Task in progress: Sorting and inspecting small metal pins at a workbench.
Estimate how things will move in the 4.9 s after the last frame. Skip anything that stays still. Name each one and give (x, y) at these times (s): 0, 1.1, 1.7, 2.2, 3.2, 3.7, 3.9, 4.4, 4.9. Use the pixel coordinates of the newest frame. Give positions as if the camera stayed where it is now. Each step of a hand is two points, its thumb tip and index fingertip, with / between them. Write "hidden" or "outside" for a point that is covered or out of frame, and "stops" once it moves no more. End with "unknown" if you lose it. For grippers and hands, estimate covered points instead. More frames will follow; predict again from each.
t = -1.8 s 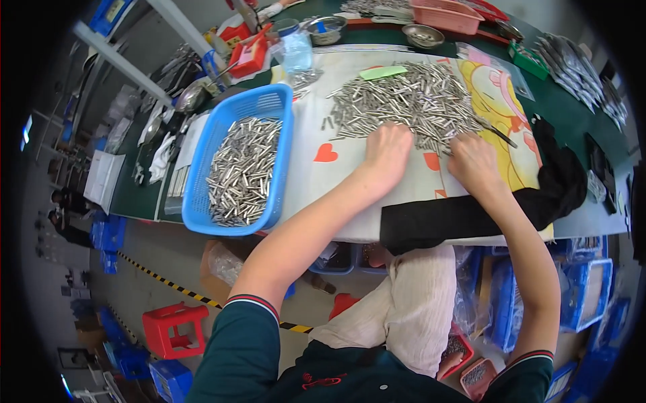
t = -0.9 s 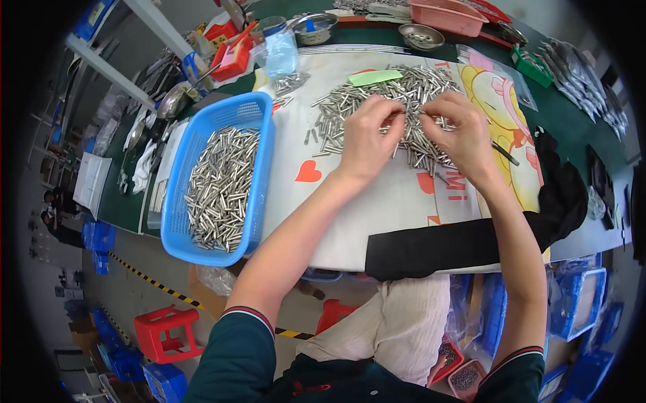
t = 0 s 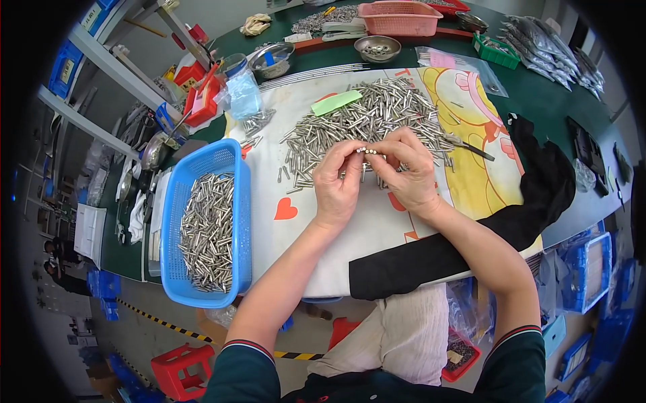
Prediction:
small bunch of metal pins: (366, 151) (371, 174) (371, 174) (372, 177) (372, 184) (372, 189) (399, 157) (389, 174) (389, 175)
left hand: (357, 153)/(360, 144) (359, 164)/(369, 165) (357, 168)/(370, 171) (356, 168)/(373, 172) (375, 184)/(380, 159) (367, 214)/(387, 172) (378, 195)/(381, 152) (387, 185)/(395, 166) (386, 184)/(396, 166)
right hand: (369, 158)/(368, 148) (367, 167)/(373, 168) (367, 167)/(370, 165) (368, 164)/(377, 167) (361, 173)/(371, 182) (363, 169)/(363, 177) (389, 126)/(393, 157) (369, 163)/(377, 180) (368, 164)/(375, 176)

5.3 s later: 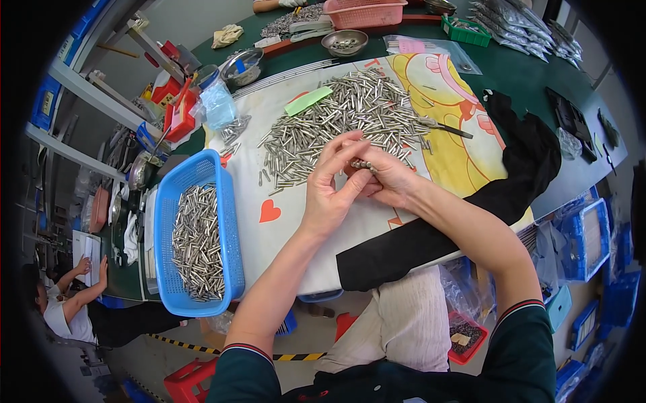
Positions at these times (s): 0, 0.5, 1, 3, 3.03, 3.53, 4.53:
small bunch of metal pins: (362, 165) (362, 162) (361, 165) (371, 144) (372, 143) (362, 157) (362, 165)
left hand: (365, 174)/(367, 144) (349, 165)/(353, 150) (351, 166)/(353, 151) (358, 253)/(357, 246) (353, 251)/(355, 242) (338, 143)/(354, 144) (347, 141)/(364, 151)
right hand: (344, 142)/(344, 157) (353, 132)/(347, 158) (352, 134)/(353, 166) (354, 123)/(381, 155) (354, 123)/(381, 154) (353, 124)/(350, 151) (345, 143)/(362, 147)

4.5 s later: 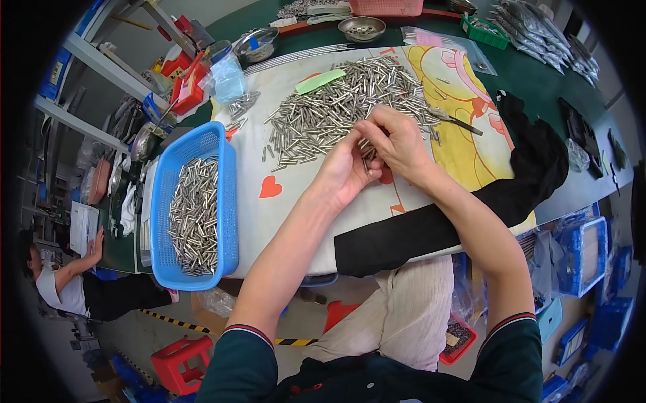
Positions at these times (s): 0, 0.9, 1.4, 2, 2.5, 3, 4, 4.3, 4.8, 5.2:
small bunch of metal pins: (367, 149) (376, 192) (354, 198) (391, 228) (387, 228) stops
metal snips with dark blades: (456, 121) (456, 121) (456, 121) (456, 104) (451, 202) (432, 205) (428, 210) (427, 212) (432, 211) (433, 211)
left hand: (355, 124)/(371, 135) (376, 206)/(369, 183) (354, 204)/(358, 193) (386, 236)/(389, 225) (377, 232)/(378, 227) stops
right hand: (352, 124)/(369, 131) (383, 152)/(378, 187) (389, 158)/(399, 170) (461, 109)/(461, 104) (473, 158)/(458, 198) (453, 158)/(436, 207) unknown

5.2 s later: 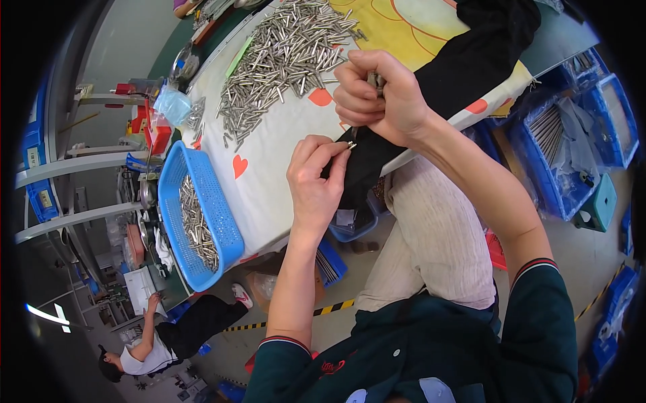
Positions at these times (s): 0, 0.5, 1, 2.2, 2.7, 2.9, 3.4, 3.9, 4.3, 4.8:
metal snips with dark blades: (366, 101) hidden hidden (371, 111) (382, 111) (383, 111) (385, 111) (384, 112) (369, 119) hidden

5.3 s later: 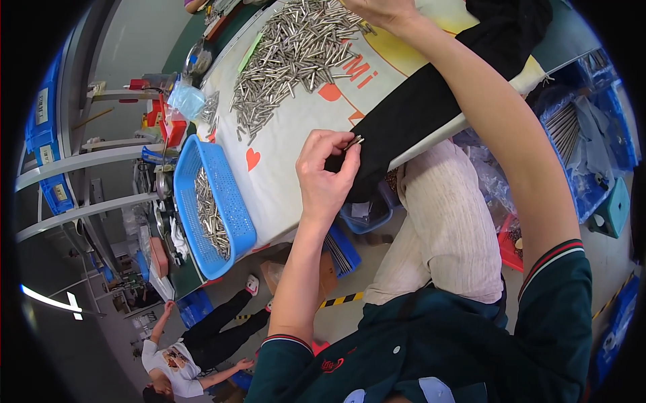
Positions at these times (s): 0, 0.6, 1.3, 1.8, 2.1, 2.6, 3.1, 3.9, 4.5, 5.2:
small bunch of metal pins: (355, 141) (355, 142) (356, 143) (356, 143) (356, 142) (358, 144) (355, 138) (326, 127) (306, 120) hidden
metal snips with dark blades: hidden (369, 108) (366, 112) (365, 114) (364, 116) (363, 119) (395, 66) (433, 7) (437, 1) (437, 1)
left hand: (351, 147)/(350, 142) (347, 150)/(344, 146) (348, 150)/(345, 146) (349, 150)/(345, 146) (349, 150)/(344, 146) (350, 151)/(345, 145) (348, 147)/(345, 144) (341, 135)/(340, 130) (294, 123)/(313, 114) (181, 174)/(168, 168)
right hand: outside (372, 38)/(390, 96) (360, 44)/(380, 97) unknown

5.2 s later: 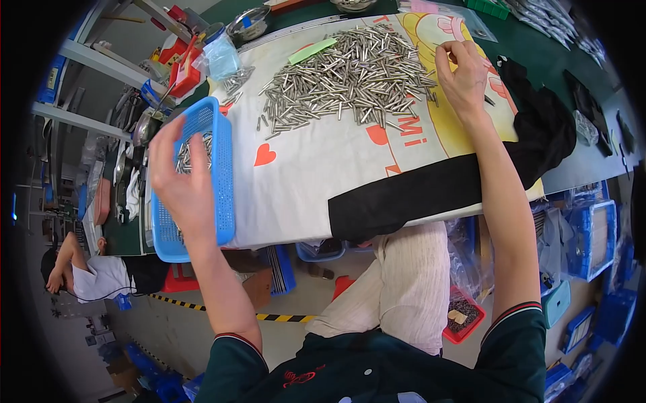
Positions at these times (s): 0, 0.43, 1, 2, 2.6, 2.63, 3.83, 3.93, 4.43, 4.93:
small bunch of metal pins: hidden hidden (357, 117) (373, 120) (368, 122) (368, 122) (379, 122) (377, 122) (363, 107) (349, 91)
left hand: (197, 134)/(187, 120) (342, 110)/(354, 106) (344, 125)/(344, 119) (351, 129)/(353, 122) (350, 128)/(352, 121) (350, 127)/(352, 120) (367, 131)/(364, 125) (363, 130)/(361, 125) (359, 134)/(360, 127) (348, 97)/(346, 94)
right hand: (438, 51)/(441, 51) (411, 67)/(415, 67) (364, 121)/(364, 114) (391, 126)/(388, 123) (382, 125)/(382, 122) (380, 122)/(381, 118) (390, 125)/(392, 126) (390, 124)/(392, 124) (387, 129)/(387, 127) (382, 124)/(386, 123)

